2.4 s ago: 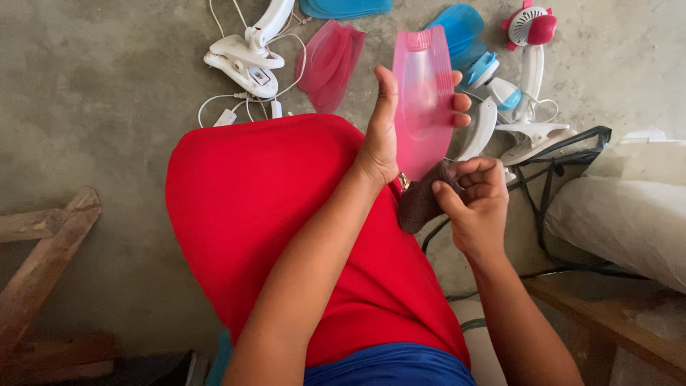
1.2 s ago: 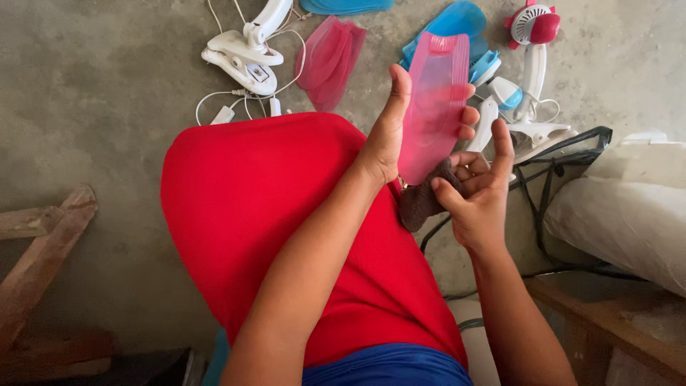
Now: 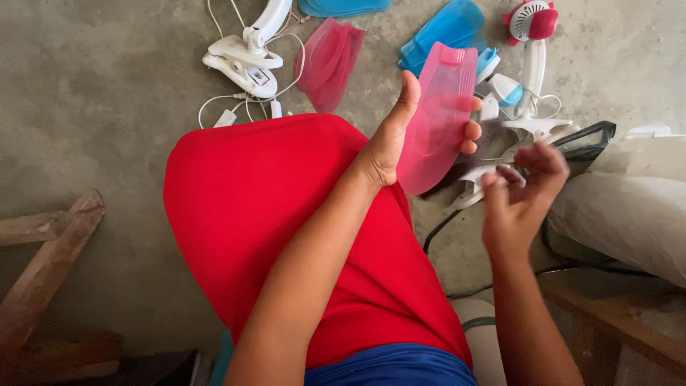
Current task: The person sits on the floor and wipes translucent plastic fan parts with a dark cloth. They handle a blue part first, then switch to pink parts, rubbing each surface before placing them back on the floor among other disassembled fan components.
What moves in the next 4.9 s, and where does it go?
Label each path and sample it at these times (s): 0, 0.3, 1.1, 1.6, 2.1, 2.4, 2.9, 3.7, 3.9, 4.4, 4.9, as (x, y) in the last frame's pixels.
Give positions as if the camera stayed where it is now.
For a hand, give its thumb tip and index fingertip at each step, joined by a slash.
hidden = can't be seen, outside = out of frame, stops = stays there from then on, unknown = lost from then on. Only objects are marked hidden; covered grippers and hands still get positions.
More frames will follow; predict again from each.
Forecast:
stack of translucent pink fan blades: (438, 118) (437, 117) (440, 108) (451, 115) (444, 109) (452, 116) (449, 113) (447, 115) (443, 110) (449, 113) (440, 108)
dark brown cloth: (463, 163) (458, 182) (445, 234) (423, 204) (440, 193) (427, 199) (431, 201) (424, 197) stops
left hand: (400, 74)/(477, 104) (393, 72)/(477, 103) (390, 73)/(476, 92) (405, 81)/(486, 106) (396, 74)/(481, 101) (410, 81)/(488, 111) (404, 77)/(488, 114) (404, 81)/(485, 107) (398, 77)/(486, 106) (404, 78)/(488, 109) (394, 73)/(484, 103)
right hand: (487, 173)/(534, 150) (433, 177)/(470, 152) (461, 207)/(470, 201) (430, 175)/(437, 175) (445, 187)/(464, 179) (436, 178)/(443, 181) (437, 191)/(448, 172) (430, 177)/(440, 185) (437, 191)/(453, 167) (441, 175)/(447, 172) (434, 189)/(447, 168)

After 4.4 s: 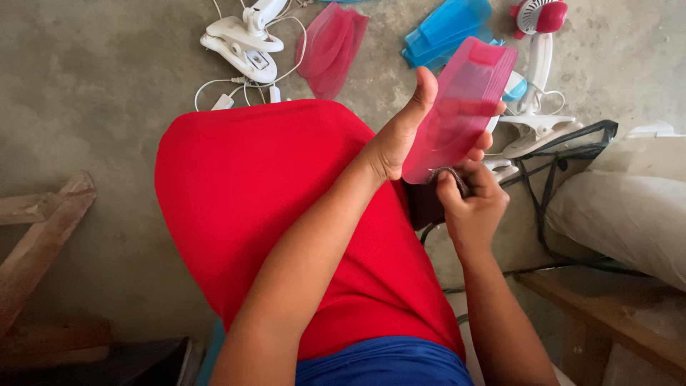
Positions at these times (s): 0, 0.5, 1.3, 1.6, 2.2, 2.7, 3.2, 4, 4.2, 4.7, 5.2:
stack of translucent pink fan blades: (459, 109) (450, 104) (453, 106) (451, 100) (456, 111) (454, 111) (462, 115) (457, 115) (458, 114) (447, 100) (451, 104)
left hand: (415, 71)/(499, 107) (404, 65)/(495, 100) (406, 65)/(489, 101) (401, 63)/(493, 97) (414, 69)/(500, 110) (414, 67)/(497, 110) (423, 72)/(501, 115) (419, 70)/(497, 111) (417, 70)/(498, 111) (393, 64)/(487, 89) (402, 65)/(492, 95)
right hand: (446, 173)/(452, 170) (438, 188)/(453, 166) (435, 171)/(441, 171) (452, 195)/(472, 185) (452, 175)/(462, 174) (446, 190)/(454, 185) (455, 171)/(457, 170) (458, 184)/(471, 181) (452, 177)/(468, 174) (446, 195)/(459, 190) (451, 198)/(458, 195)

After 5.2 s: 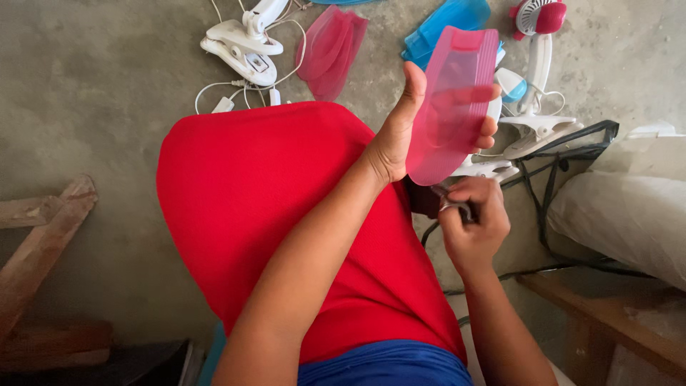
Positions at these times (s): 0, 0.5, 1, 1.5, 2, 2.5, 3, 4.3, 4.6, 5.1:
stack of translucent pink fan blades: (451, 104) (456, 119) (462, 117) (440, 97) (453, 101) (462, 105) (458, 107) (441, 93) (457, 106) (448, 106)
dark brown cloth: (431, 198) (462, 191) (452, 195) (513, 183) (434, 190) (426, 185) (432, 188) (449, 184) (430, 191) (430, 192)
left hand: (401, 65)/(492, 95) (418, 74)/(500, 128) (422, 76)/(504, 125) (382, 63)/(479, 77) (406, 68)/(492, 92) (412, 74)/(497, 102) (405, 74)/(494, 102) (379, 69)/(481, 83) (400, 78)/(496, 103) (389, 78)/(488, 107)
right hand: (452, 198)/(459, 195) (485, 169)/(498, 172) (488, 185)/(482, 163) (539, 207)/(558, 202) (458, 181)/(470, 171) (443, 174)/(453, 172) (451, 174)/(462, 171) (455, 194)/(469, 195) (437, 182)/(453, 179) (432, 188)/(449, 188)

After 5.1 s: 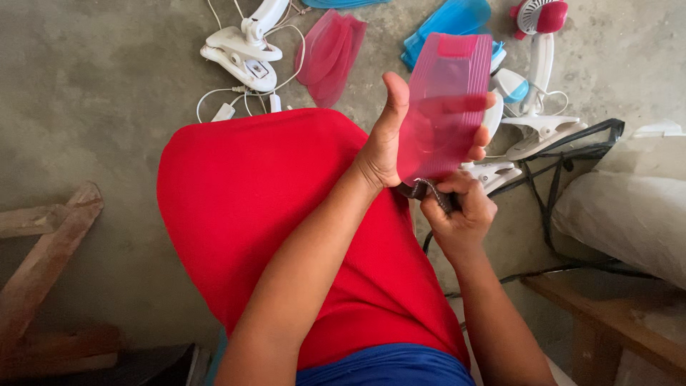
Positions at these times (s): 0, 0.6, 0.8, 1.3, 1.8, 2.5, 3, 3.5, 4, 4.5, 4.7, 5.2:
stack of translucent pink fan blades: (444, 107) (438, 104) (444, 109) (454, 108) (457, 113) (449, 106) (457, 107) (450, 104) (449, 107) (450, 104) (443, 105) (458, 111)
dark brown cloth: (429, 193) (440, 194) (443, 196) (431, 191) (429, 192) (428, 194) (430, 190) (444, 191) (431, 196) stops
left hand: (383, 80)/(484, 107) (372, 72)/(481, 98) (382, 77)/(486, 102) (394, 82)/(492, 111) (396, 87)/(488, 116) (387, 81)/(487, 105) (398, 79)/(491, 110) (391, 77)/(488, 103) (390, 77)/(488, 104) (390, 78)/(488, 101) (381, 74)/(485, 100) (401, 84)/(492, 100)
right hand: (431, 188)/(447, 189) (436, 202)/(451, 205) (445, 199)/(459, 206) (433, 183)/(451, 185) (435, 177)/(450, 177) (437, 183)/(453, 185) (438, 183)/(454, 183) (439, 205)/(451, 213) (434, 190)/(450, 188) (429, 192)/(446, 190) (428, 202)/(446, 204) (435, 187)/(451, 190)

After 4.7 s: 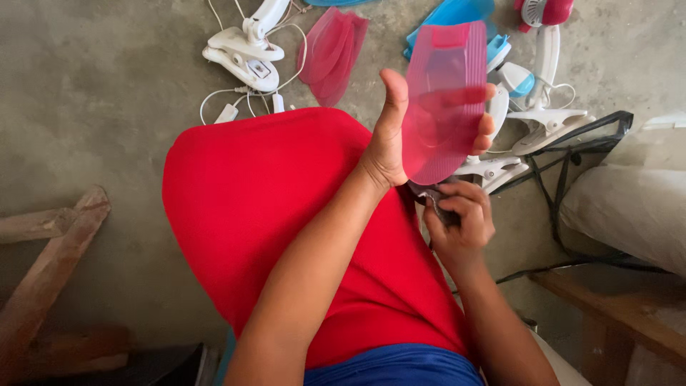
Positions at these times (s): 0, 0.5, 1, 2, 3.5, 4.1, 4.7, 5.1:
stack of translucent pink fan blades: (444, 102) (459, 108) (453, 105) (455, 106) (448, 102) (455, 99) (440, 95) (446, 95)
dark brown cloth: (434, 197) (433, 195) (432, 192) (433, 194) (431, 195) (426, 186) (431, 193) (425, 184)
left hand: (380, 71)/(486, 96) (401, 81)/(494, 95) (391, 77)/(491, 103) (393, 77)/(492, 108) (389, 70)/(487, 99) (394, 69)/(489, 95) (375, 70)/(480, 88) (386, 70)/(480, 88)
right hand: (430, 200)/(448, 201) (437, 185)/(454, 188) (435, 184)/(451, 186) (442, 187)/(457, 189) (440, 195)/(456, 194) (430, 175)/(447, 175) (436, 190)/(451, 189) (428, 175)/(441, 172)

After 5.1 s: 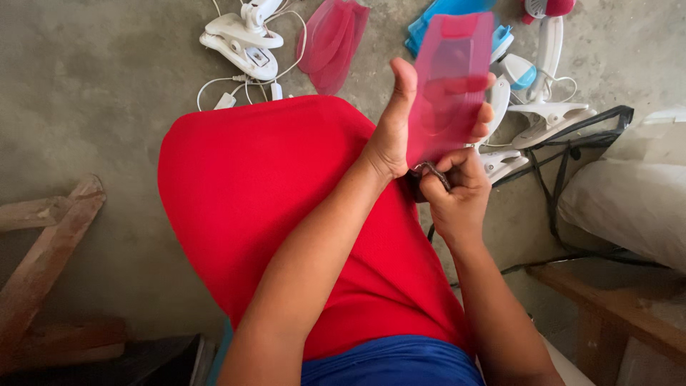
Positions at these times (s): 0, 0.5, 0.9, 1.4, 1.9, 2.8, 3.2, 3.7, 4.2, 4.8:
left hand: (388, 65)/(482, 84) (384, 64)/(484, 83) (368, 63)/(474, 72) (374, 64)/(479, 74) (385, 68)/(483, 85) (383, 66)/(487, 87) (387, 67)/(487, 84) (388, 64)/(486, 84) (410, 66)/(487, 73) (381, 60)/(486, 68)
right hand: (428, 172)/(441, 169) (431, 170)/(446, 168) (437, 185)/(451, 186) (441, 176)/(459, 174) (429, 177)/(441, 172) (438, 183)/(452, 182) (434, 173)/(447, 170) (430, 167)/(443, 167) (435, 180)/(449, 177) (435, 171)/(448, 172)

